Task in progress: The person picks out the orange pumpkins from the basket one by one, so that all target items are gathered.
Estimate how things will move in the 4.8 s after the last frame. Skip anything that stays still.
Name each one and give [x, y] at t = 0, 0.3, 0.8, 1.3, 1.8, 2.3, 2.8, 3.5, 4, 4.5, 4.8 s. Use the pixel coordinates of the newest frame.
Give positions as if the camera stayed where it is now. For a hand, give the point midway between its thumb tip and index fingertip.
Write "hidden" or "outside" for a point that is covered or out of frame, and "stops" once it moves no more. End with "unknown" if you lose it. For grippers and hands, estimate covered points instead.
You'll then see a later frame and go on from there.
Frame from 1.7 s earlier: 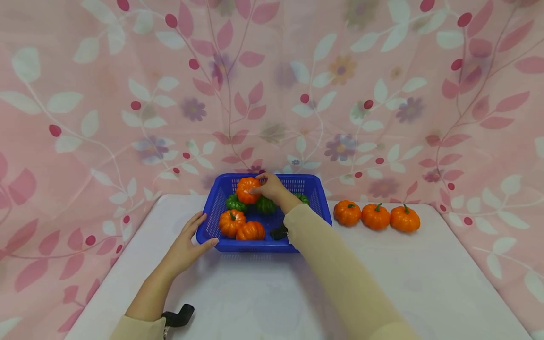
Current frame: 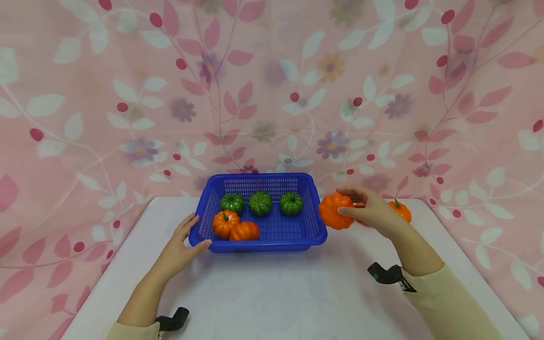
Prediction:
orange pumpkin: [337, 212] [349, 224] [360, 232] [358, 234] [355, 239] [354, 239] [350, 233] stops
right hand: [336, 201] [349, 216] [354, 227] [352, 229] [353, 228] [350, 235] [346, 231] [344, 234] [348, 227] [344, 213] [325, 211]

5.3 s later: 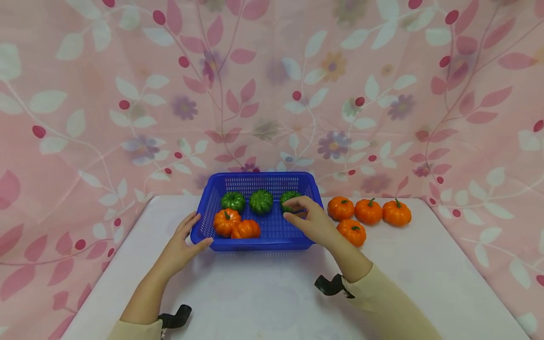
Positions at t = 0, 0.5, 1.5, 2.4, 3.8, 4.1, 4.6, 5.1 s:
orange pumpkin: [246, 230] [246, 230] [245, 231] [255, 212] [368, 212] [379, 225] [385, 234] [383, 237]
right hand: [282, 212] [251, 216] [240, 227] [253, 205] [370, 204] [380, 216] [384, 224] [387, 223]

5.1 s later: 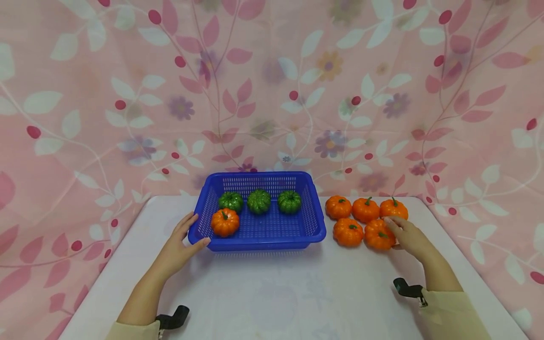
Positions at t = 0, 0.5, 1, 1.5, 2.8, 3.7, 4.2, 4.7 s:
right hand: [384, 221] [377, 230] [378, 233] [378, 234] [328, 199] [234, 204] [222, 213] [220, 216]

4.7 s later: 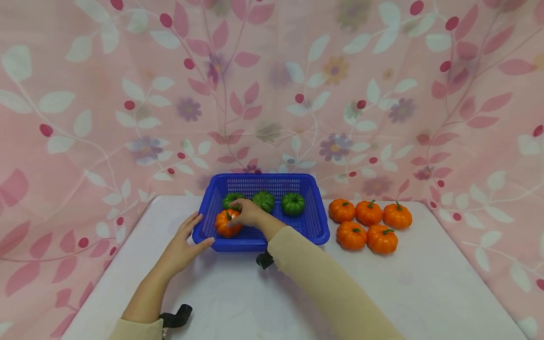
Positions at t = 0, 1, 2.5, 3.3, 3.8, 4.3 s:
orange pumpkin: [229, 224] [229, 226] [339, 195] [412, 225] [416, 237] hidden
right hand: [224, 217] [226, 220] [345, 187] [420, 220] [427, 234] unknown

